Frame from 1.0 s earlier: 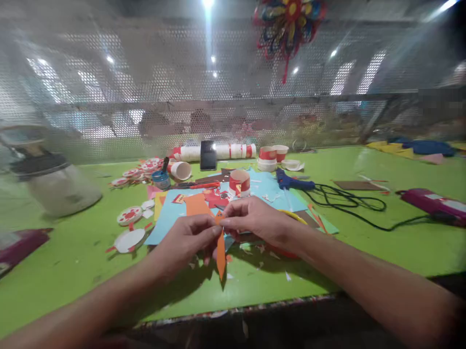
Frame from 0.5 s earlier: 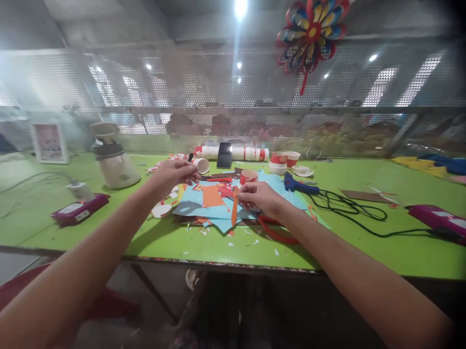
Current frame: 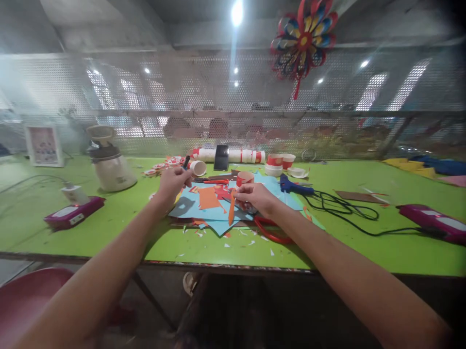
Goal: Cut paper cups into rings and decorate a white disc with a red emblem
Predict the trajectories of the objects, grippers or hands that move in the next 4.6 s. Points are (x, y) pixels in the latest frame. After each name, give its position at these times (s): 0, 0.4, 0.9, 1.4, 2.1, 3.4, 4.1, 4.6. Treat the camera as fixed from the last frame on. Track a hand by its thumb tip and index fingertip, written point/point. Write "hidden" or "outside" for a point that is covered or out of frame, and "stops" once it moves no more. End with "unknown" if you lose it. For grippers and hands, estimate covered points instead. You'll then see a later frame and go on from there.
orange pointed paper cutout: (232, 207) (230, 207) (228, 209) (229, 207) (219, 211) (202, 214) stops
left hand: (194, 171)/(192, 178) (187, 173)/(184, 170) (180, 170)/(177, 167) (194, 174)/(193, 177) (228, 197)/(224, 202) (224, 207)/(222, 211) (222, 210)/(219, 213) (222, 210)/(220, 215)
right hand: (230, 195)/(238, 198) (230, 196)/(236, 199) (228, 198)/(235, 200) (229, 195)/(234, 197) (222, 196)/(227, 202) (226, 202)/(228, 211) (227, 208)/(228, 216) (224, 209)/(226, 217)

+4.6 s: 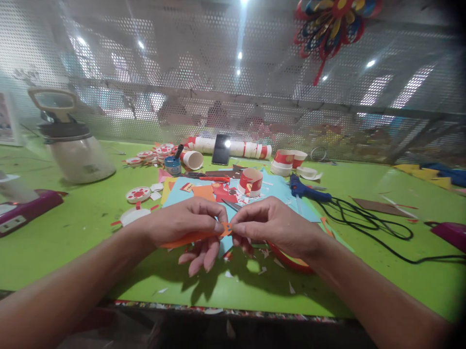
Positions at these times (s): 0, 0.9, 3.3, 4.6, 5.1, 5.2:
orange pointed paper cutout: (195, 237) (225, 225) (139, 147) (214, 203) stops
small white paper cup piece: (155, 196) (155, 196) (155, 196) (217, 205) (221, 206) (220, 205)
left hand: (226, 229)/(224, 239) (233, 203)/(226, 217) (145, 140)/(143, 141) (223, 197)/(216, 196) (224, 198)/(217, 201) (223, 196)/(215, 200)
right hand: (230, 230)/(232, 242) (223, 211)/(225, 221) (162, 178)/(166, 182) (290, 167)/(285, 173) (298, 191)/(299, 186) (300, 188)/(301, 183)

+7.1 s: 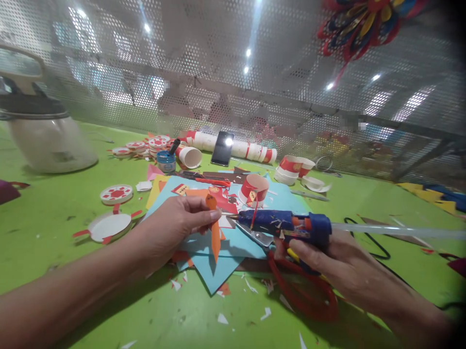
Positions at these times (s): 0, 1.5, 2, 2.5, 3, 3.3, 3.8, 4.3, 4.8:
orange pointed paper cutout: (215, 231) (214, 232) (213, 229) (214, 229) (215, 229) (216, 234) (224, 253) (243, 269) (242, 264)
blue hot glue gun: (289, 226) (294, 224) (292, 230) (338, 179) (309, 195) (308, 197) (313, 202) (328, 213) (328, 213)
small white paper cup piece: (226, 221) (226, 223) (225, 219) (224, 219) (223, 219) (225, 223) (234, 241) (254, 252) (253, 254)
right hand: (284, 241)/(274, 255) (288, 239)/(296, 268) (287, 248)/(295, 274) (333, 190)/(327, 209) (306, 200)/(308, 197) (306, 202)/(307, 196) (301, 194)/(294, 196) (253, 246)/(255, 243) (251, 238)/(256, 242)

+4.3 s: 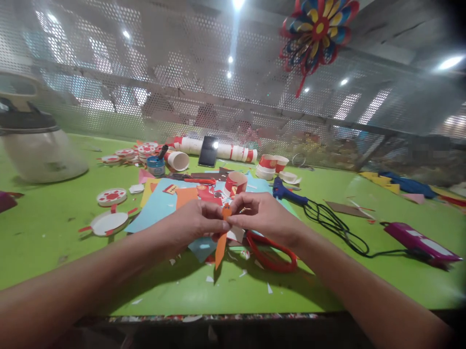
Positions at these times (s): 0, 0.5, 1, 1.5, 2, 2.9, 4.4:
orange pointed paper cutout: (222, 238) (221, 235) (237, 226) (228, 230) (229, 230) (228, 231) (223, 224)
small white paper cup piece: (235, 234) (233, 235) (225, 221) (228, 224) (229, 225) (230, 228) (227, 222)
left hand: (234, 228)/(229, 232) (231, 235)/(229, 232) (227, 217)/(227, 214) (229, 221)/(227, 219) (231, 223)/(229, 221) (234, 228)/(227, 223) (228, 229)/(222, 217)
right hand: (228, 221)/(231, 220) (226, 215)/(231, 218) (243, 204)/(247, 207) (231, 212)/(237, 215) (231, 211)/(238, 216) (231, 213)/(237, 217) (225, 221)/(228, 229)

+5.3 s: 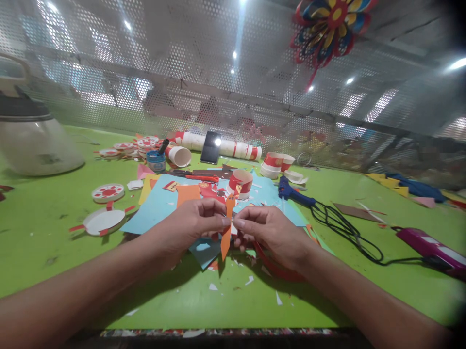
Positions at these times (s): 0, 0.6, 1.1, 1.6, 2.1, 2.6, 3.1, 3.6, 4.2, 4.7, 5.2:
orange pointed paper cutout: (227, 229) (226, 225) (226, 225) (226, 228) (227, 230) (234, 215) (234, 215) (235, 214) (218, 208) (218, 210) (221, 211)
small white paper cup piece: (232, 226) (229, 222) (231, 223) (232, 226) (232, 228) (232, 216) (234, 216) (235, 214) (217, 208) (218, 209) (220, 211)
white disc with red tabs: (104, 220) (104, 220) (104, 220) (104, 220) (104, 220) (104, 220) (103, 223) (129, 200) (215, 214) (218, 216) (218, 217)
left hand: (234, 224)/(228, 221) (236, 231)/(227, 215) (237, 221)/(227, 222) (241, 227)/(228, 223) (236, 223)/(226, 226) (224, 201)/(222, 202) (98, 208)/(90, 213) (118, 197)/(116, 199) (205, 206)/(206, 202) (210, 209)/(206, 203) (212, 209)/(208, 203)
right hand: (232, 222)/(236, 232) (232, 224)/(233, 231) (231, 224)/(232, 232) (230, 219)/(234, 233) (232, 221)/(232, 237) (237, 211)/(239, 224) (238, 211)/(241, 224) (240, 207)/(243, 220) (222, 201)/(228, 212) (221, 202)/(232, 209) (223, 203)/(234, 209)

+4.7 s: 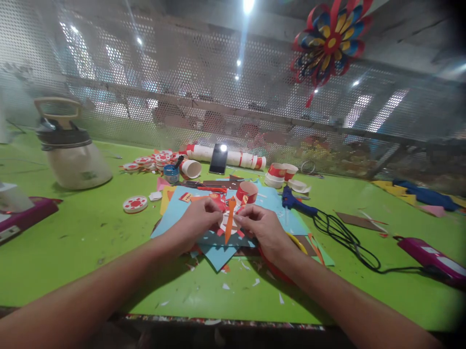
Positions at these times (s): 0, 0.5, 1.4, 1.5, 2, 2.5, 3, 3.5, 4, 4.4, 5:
orange pointed paper cutout: (229, 221) (231, 222) (232, 226) (232, 226) (231, 223) (234, 225) (232, 227) stops
small white paper cup piece: (229, 220) (231, 222) (234, 227) (234, 227) (234, 223) (236, 226) stops
white disc with red tabs: (229, 226) (229, 227) (230, 231) (229, 231) (230, 227) (232, 230) (231, 231) stops
left hand: (222, 220)/(219, 215) (224, 220)/(221, 215) (232, 222)/(225, 217) (232, 222)/(224, 217) (230, 219)/(222, 215) (229, 222)/(224, 215) (241, 227)/(229, 219) (242, 230)/(227, 222) (245, 233)/(228, 222) (242, 231)/(229, 223) (242, 229)/(230, 222)
right hand: (232, 215)/(241, 220) (234, 215)/(242, 220) (235, 219)/(244, 223) (235, 219)/(244, 223) (242, 214)/(250, 220) (234, 223)/(242, 229) (234, 224)/(242, 228) (234, 227)/(241, 229) (235, 228)/(244, 230) (236, 229)/(245, 230) (238, 230)/(245, 233)

